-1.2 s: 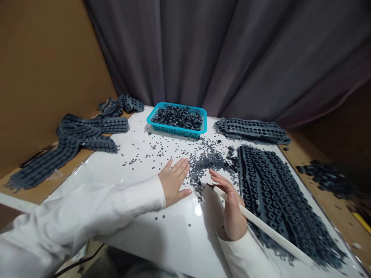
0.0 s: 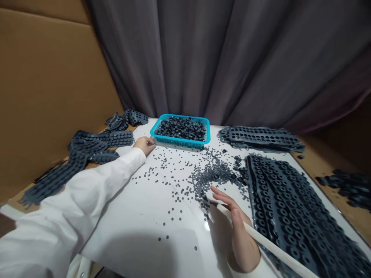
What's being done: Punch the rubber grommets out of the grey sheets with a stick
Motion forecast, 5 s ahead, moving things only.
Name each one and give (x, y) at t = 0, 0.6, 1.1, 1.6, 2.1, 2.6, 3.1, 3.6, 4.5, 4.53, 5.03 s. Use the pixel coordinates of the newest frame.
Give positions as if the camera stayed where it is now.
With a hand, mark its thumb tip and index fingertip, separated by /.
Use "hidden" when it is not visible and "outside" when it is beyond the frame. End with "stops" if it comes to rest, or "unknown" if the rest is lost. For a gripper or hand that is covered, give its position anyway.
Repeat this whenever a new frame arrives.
white stick tool with a pointed tip: (264, 241) (263, 243) (268, 246) (266, 245) (265, 243) (273, 253) (271, 231) (267, 230) (271, 238) (274, 241) (254, 223)
small black rubber grommet: (149, 143) (194, 166) (210, 171) (212, 178) (213, 178) (213, 184) (224, 186) (222, 186) (200, 165) (195, 156) hidden
left hand: (156, 144)/(154, 141) (190, 168)/(190, 163) (204, 174)/(202, 172) (202, 182)/(210, 179) (202, 187)/(206, 176) (201, 187)/(207, 180) (202, 186)/(202, 175) (203, 188)/(202, 178) (194, 164)/(190, 158) (191, 157)/(187, 151) (158, 121)/(157, 117)
right hand: (232, 207)/(213, 198) (229, 207)/(210, 201) (233, 209)/(212, 203) (232, 208)/(212, 202) (232, 207)/(212, 202) (236, 211)/(219, 203) (246, 205)/(232, 201) (243, 204)/(229, 201) (246, 205)/(229, 199) (247, 205)/(230, 199) (233, 197)/(221, 193)

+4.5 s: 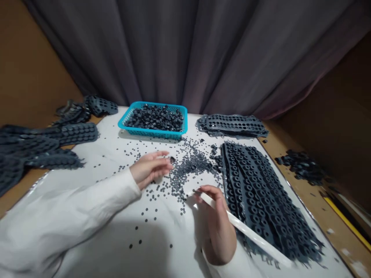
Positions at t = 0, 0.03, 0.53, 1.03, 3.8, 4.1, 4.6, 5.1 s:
white stick tool with a pointed tip: (239, 225) (241, 227) (224, 211) (222, 212) (215, 214) (225, 225) (239, 237) (238, 238)
small black rubber grommet: (172, 160) (168, 149) hidden hidden hidden hidden hidden hidden
left hand: (168, 158)/(165, 151) (165, 150)/(161, 144) (126, 110)/(125, 105) (154, 118)/(154, 114) (159, 182)/(162, 152) (138, 171)/(130, 152) (176, 183)/(182, 160) (191, 159)/(188, 158)
right hand: (218, 196)/(203, 190) (219, 195)/(204, 190) (206, 189)/(197, 184) (206, 188)/(193, 183) (197, 197)/(190, 192) (198, 202)/(192, 194) (203, 201)/(192, 192) (203, 202)/(191, 195)

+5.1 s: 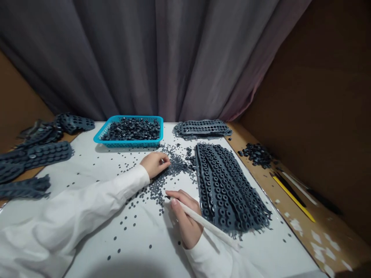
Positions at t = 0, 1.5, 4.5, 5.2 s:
white stick tool with a pointed tip: (202, 221) (180, 232) outside outside
left hand: (169, 164)/(166, 163) (150, 208)/(149, 223) (4, 271)/outside outside
right hand: (173, 197)/(165, 194) (169, 197)/(166, 198) (89, 261)/(81, 262) (102, 181)/(104, 182)

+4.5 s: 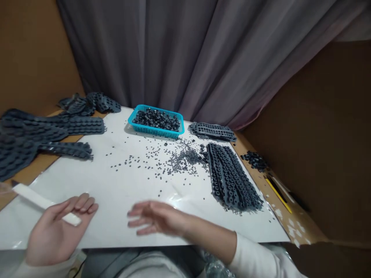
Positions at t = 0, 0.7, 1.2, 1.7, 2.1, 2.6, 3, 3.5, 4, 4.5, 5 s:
white stick tool with a pointed tip: (43, 203) (32, 211) (33, 209) (56, 204) (160, 215) (199, 174) (171, 159) (226, 197) (195, 166) (212, 209) (211, 221)
grey rubber grommet sheet: (55, 148) (55, 148) (55, 148) (55, 148) (55, 148) (76, 117) (143, 131) (172, 169) (163, 171) stops
left hand: (74, 204)/(65, 215) (62, 211)/(48, 224) (62, 208)/(49, 224) (87, 203)/(73, 223) (76, 163)/(67, 183) (88, 106)/(87, 106) (149, 103)/(147, 100) (173, 142)/(156, 128) (161, 140)/(160, 137) (175, 243)/(183, 224) (174, 236)/(184, 213)
right hand: (152, 201)/(137, 205) (143, 154)/(142, 155) (88, 162)/(79, 169) (185, 155)/(189, 142) (142, 202)/(152, 205) (185, 167)/(185, 171) (156, 146)/(172, 141) (194, 166)/(211, 167) (186, 152)/(181, 148) (189, 204)/(185, 200) (187, 208)/(184, 207)

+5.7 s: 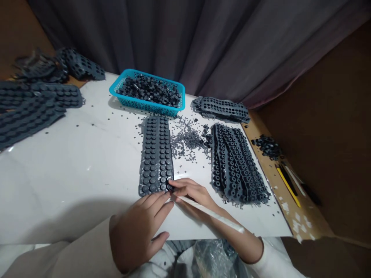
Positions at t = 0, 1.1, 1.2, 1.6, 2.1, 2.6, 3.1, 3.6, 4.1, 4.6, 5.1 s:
white stick tool with a pointed tip: (209, 212) (207, 205) (206, 206) (213, 200) (201, 208) (203, 186) (200, 187) (200, 180) (200, 170) (197, 183) (199, 165)
left hand: (162, 226)/(174, 204) (164, 226)/(172, 207) (164, 227)/(173, 209) (162, 226)/(172, 210) (162, 225)/(172, 208) (162, 221)/(171, 209) (161, 222)/(172, 209) (160, 224)/(171, 209) (157, 223)/(172, 206) (154, 232)/(170, 208) (167, 231)/(170, 207)
right hand: (177, 202)/(174, 199) (177, 194)/(174, 191) (176, 192)/(173, 191) (184, 176)/(179, 174) (176, 183)/(171, 184) (174, 177)/(171, 176) (181, 164)/(175, 165) (174, 170)/(171, 171) (174, 161)/(171, 162) (173, 162)/(169, 164) (173, 158)/(170, 158)

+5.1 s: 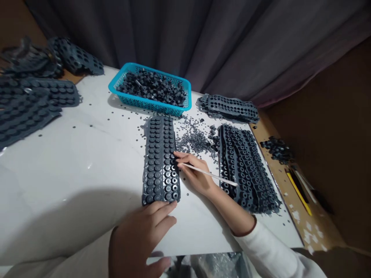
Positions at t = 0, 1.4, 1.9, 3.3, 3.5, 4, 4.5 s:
white stick tool with a pointed tip: (209, 174) (205, 172) (200, 182) (197, 180) (205, 168) (198, 177) (200, 172)
left hand: (176, 252)/(178, 221) (153, 215)/(160, 221) (152, 218)/(159, 228) (159, 218)/(163, 229) stops
right hand: (180, 164)/(177, 164) (178, 164)/(175, 164) (176, 165)/(172, 167) (181, 152)/(176, 153) (182, 152)/(178, 153) (185, 152)/(179, 151) (179, 156)/(175, 158)

